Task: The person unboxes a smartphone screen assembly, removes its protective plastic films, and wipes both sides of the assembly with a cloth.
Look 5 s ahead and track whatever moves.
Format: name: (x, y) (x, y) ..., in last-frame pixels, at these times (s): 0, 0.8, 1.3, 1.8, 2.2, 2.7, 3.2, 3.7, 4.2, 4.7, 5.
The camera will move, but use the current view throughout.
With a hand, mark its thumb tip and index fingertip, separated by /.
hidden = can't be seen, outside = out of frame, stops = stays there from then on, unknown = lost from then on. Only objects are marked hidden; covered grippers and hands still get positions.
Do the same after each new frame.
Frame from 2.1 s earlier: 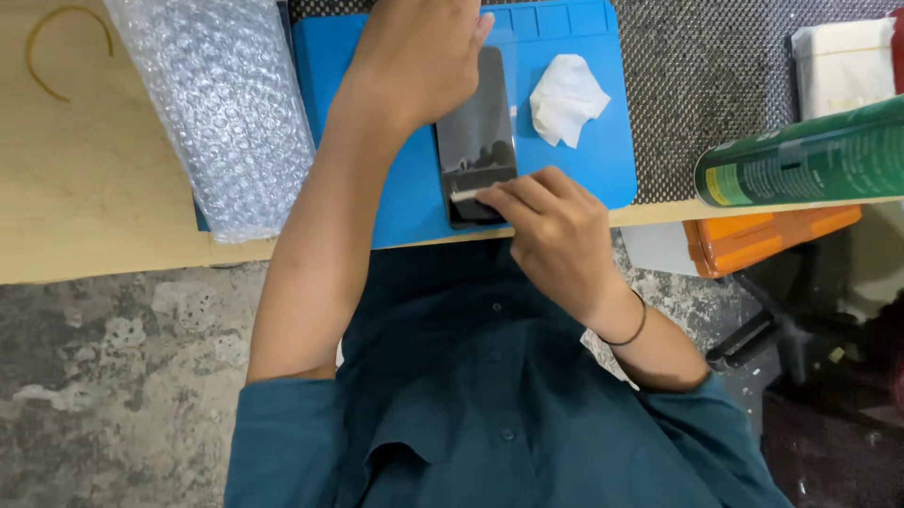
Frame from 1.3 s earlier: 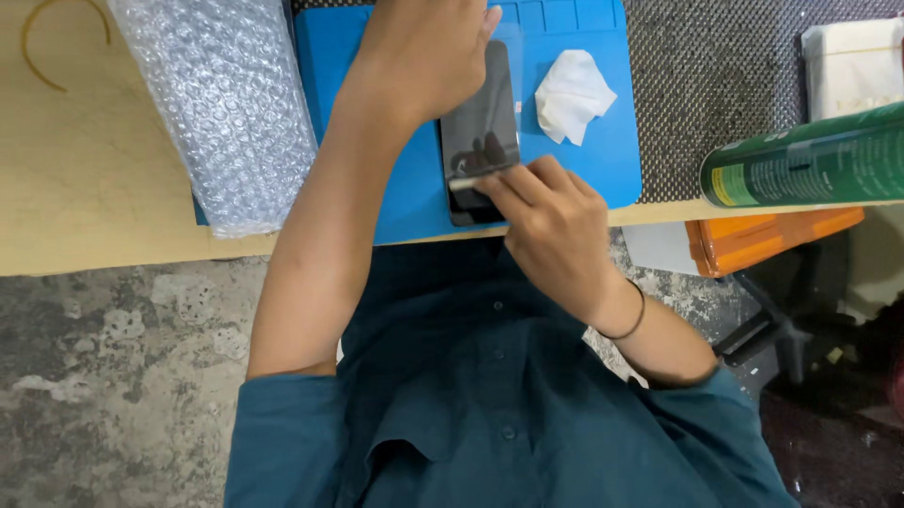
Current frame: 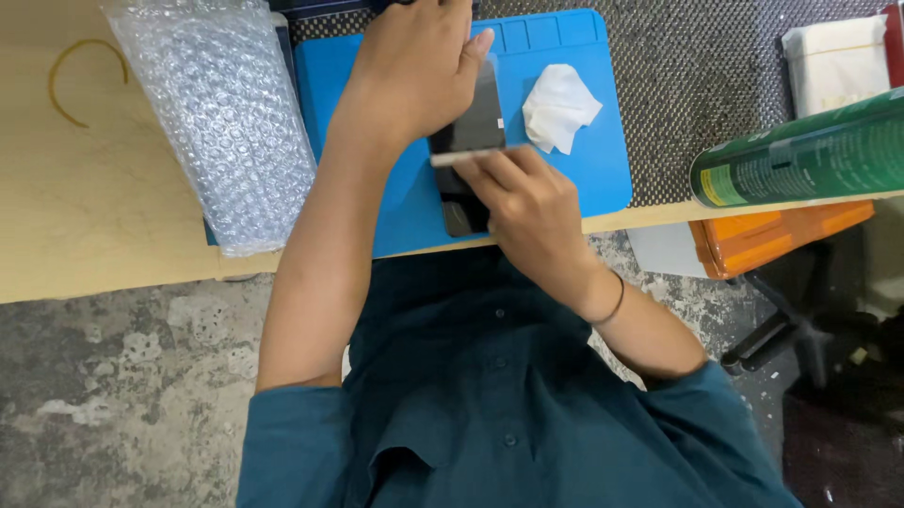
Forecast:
black squeegee with pale edge: (469, 171) (469, 165) (464, 174) (456, 152) (456, 169) (452, 136) (499, 148) (558, 163) (513, 176) (484, 165) (488, 193)
left hand: (486, 31)/outside (470, 42)/(453, 41) (459, 54)/(444, 46) (428, 48)/(436, 64) (441, 44)/(428, 75) (476, 14)/(436, 73) (468, 3)/outside (544, 41)/(484, 76) (501, 216)/(481, 150) (494, 248)/(438, 153) (493, 247)/(436, 153)
right hand: (506, 170)/(461, 159) (513, 177)/(463, 152) (510, 177)/(452, 161) (470, 164)/(436, 141) (459, 188)/(435, 163) (483, 154)/(436, 128) (484, 88)/(472, 88) (562, 170)/(549, 136) (486, 190)/(498, 144) (455, 178)/(462, 143) (461, 208)/(460, 171)

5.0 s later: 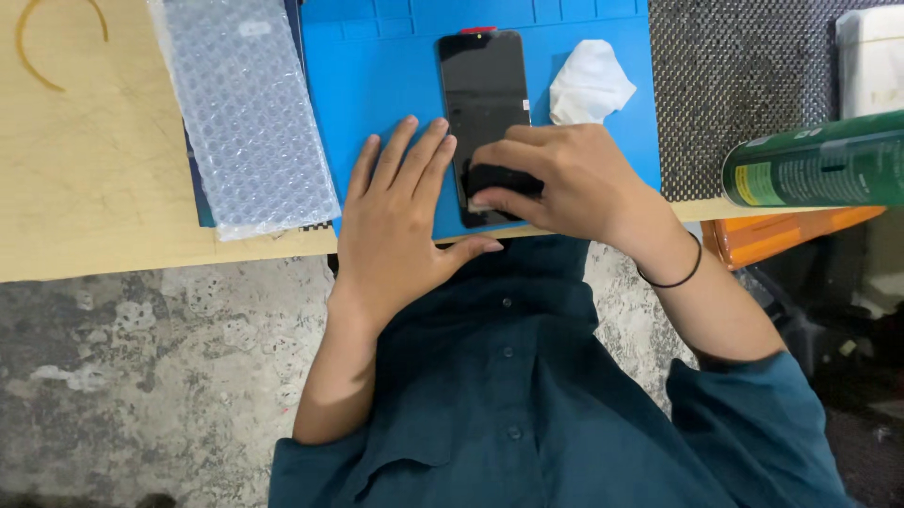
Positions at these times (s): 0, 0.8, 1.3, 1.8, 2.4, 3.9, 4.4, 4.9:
black squeegee with pale edge: (504, 185) (509, 205) (503, 209) (523, 202) (560, 167) (627, 164) stops
white wiping cloth: (589, 83) (589, 83) (589, 83) (589, 83) (589, 83) (869, 206) outside outside
left hand: (507, 245)/(450, 137) (505, 246)/(452, 138) (507, 244)/(454, 140) (508, 248)/(455, 136) (500, 243)/(476, 209) (491, 217)/(437, 148) (441, 185)/(403, 131) (434, 184)/(400, 151)
right hand: (475, 200)/(475, 159) (483, 220)/(473, 191) (479, 228)/(467, 197) (507, 227)/(491, 198) (539, 183)/(533, 139) (891, 236)/outside outside outside

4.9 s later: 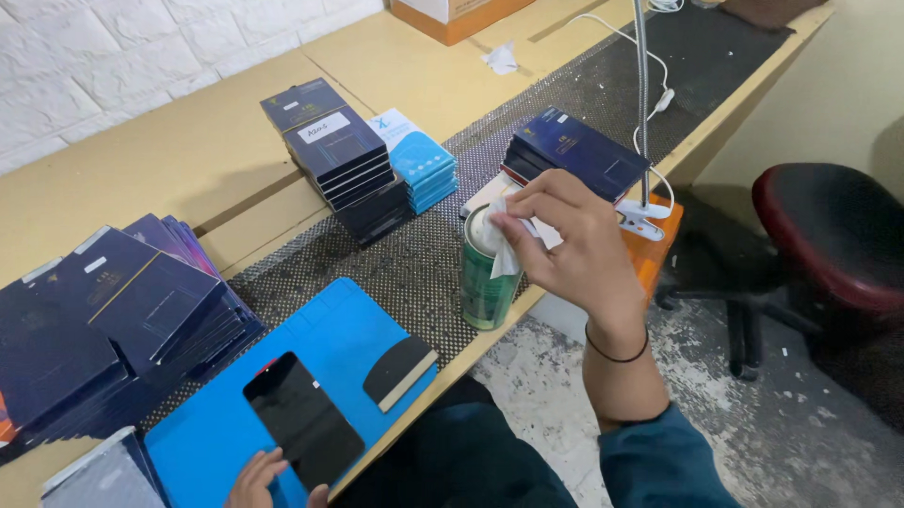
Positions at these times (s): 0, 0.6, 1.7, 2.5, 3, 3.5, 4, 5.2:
white wiping cloth: (506, 236) (502, 240) (313, 455) (284, 472) (327, 474) (271, 429) (299, 463) (290, 382)
left hand: (324, 469)/(290, 463) (331, 468)/(301, 465) (324, 499)/(280, 473) outside/(256, 472) (322, 506)/(278, 490) (316, 504)/outside (319, 498)/outside (327, 502)/outside
right hand: (496, 219)/(502, 215) (487, 218)/(502, 222) (327, 449)/(312, 464) (300, 460)/(286, 486) (344, 461)/(324, 486) (297, 417)/(273, 434) (280, 473)/(286, 480) (285, 387)/(292, 388)

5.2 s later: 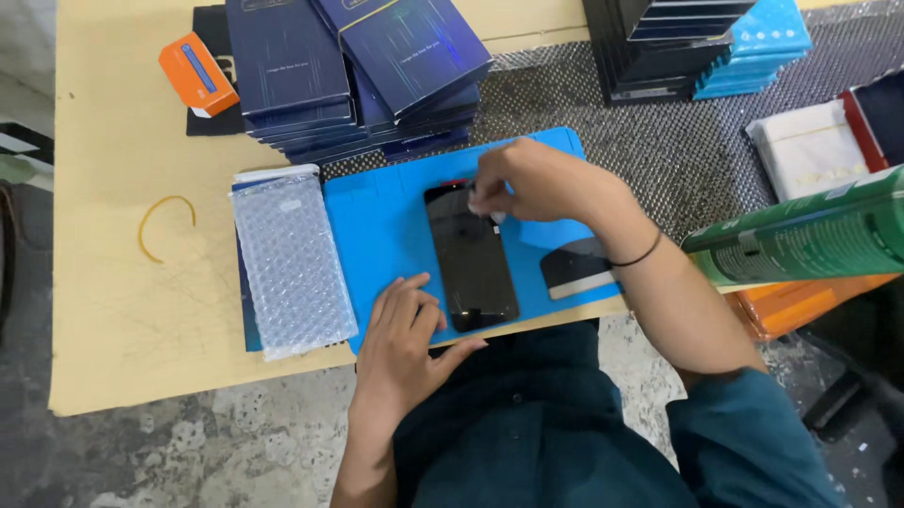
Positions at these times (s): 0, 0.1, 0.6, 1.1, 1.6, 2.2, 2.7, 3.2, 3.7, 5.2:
white wiping cloth: (482, 205) (488, 209) (444, 219) (453, 294) (472, 270) (482, 277) (444, 279) (443, 269) (472, 315) (481, 279)
right hand: (480, 208)/(485, 213) (491, 217)/(486, 214) (453, 224)/(453, 230) (476, 302)/(456, 310) (489, 280)/(474, 284) (505, 285)/(483, 292) (469, 289)/(445, 297) (465, 272)/(445, 284) (497, 314)/(481, 330) (497, 290)/(481, 299)

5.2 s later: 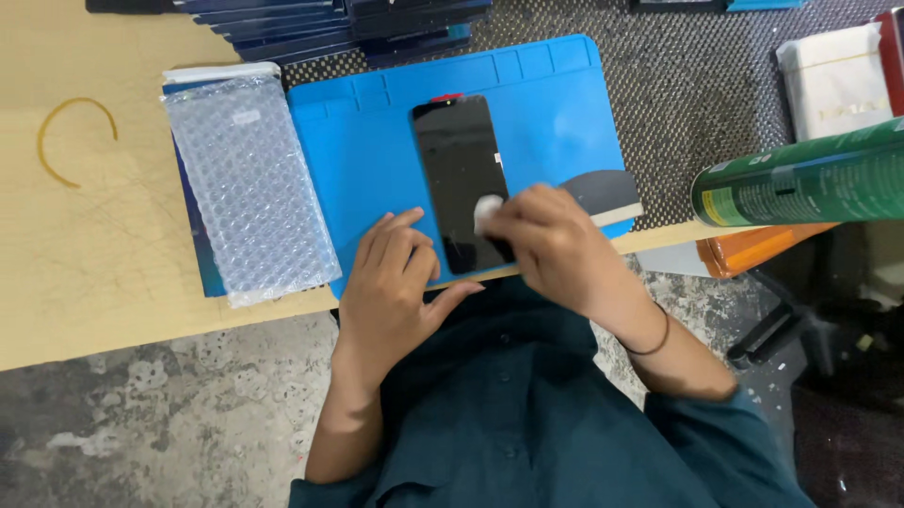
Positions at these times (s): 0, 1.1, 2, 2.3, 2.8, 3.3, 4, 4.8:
white wiping cloth: (487, 213) (456, 249) (456, 241) (486, 202) (549, 237) (509, 178) (465, 110) (450, 252)
right hand: (506, 225)/(486, 236) (479, 253)/(464, 271) (478, 248)/(460, 261) (504, 214)/(484, 221) (550, 231)/(530, 228) (508, 192)/(497, 171) (465, 117)/(457, 103) (461, 268)/(453, 266)

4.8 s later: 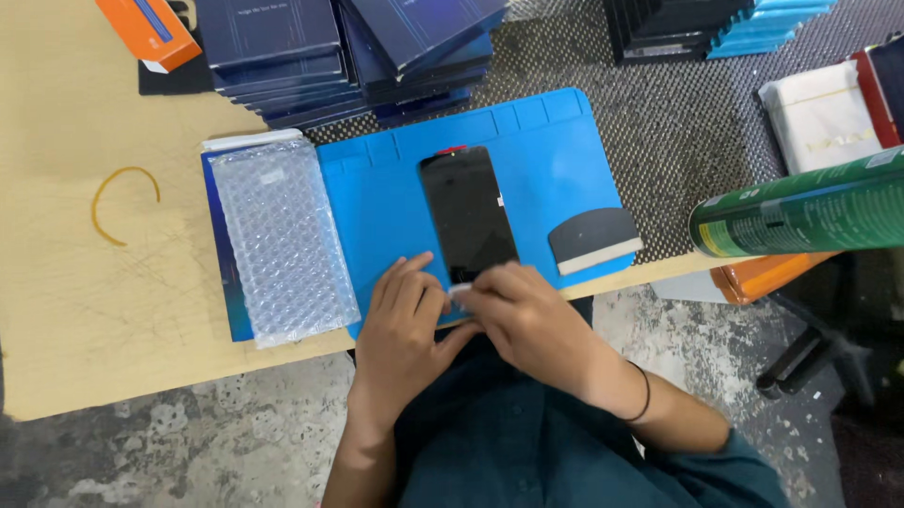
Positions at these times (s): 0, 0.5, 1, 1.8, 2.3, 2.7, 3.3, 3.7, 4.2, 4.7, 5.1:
smartphone screen assembly: (470, 227) (470, 227) (470, 227) (480, 231) (465, 223) (430, 231) (472, 225) stops
white wiping cloth: (459, 294) (455, 245) (467, 312) (582, 256) (596, 258) (592, 256) (583, 254) (578, 253) (573, 252) stops
left hand: (483, 326)/(443, 319) (487, 329)/(442, 320) (482, 329)/(441, 315) (538, 289)/(472, 244) (509, 289)/(456, 243) (417, 288)/(432, 287) (461, 279)/(446, 278) (488, 324)/(492, 318) (487, 340)/(496, 337) (471, 347)/(496, 346) (495, 383)/(512, 392)
right hand: (470, 309)/(462, 307) (475, 253)/(462, 259) (484, 315)/(477, 324) (584, 259)/(576, 251) (595, 255)/(588, 253) (589, 252)/(581, 249) (583, 251)/(575, 247) (582, 251)/(569, 248) (576, 253)/(566, 246) stops

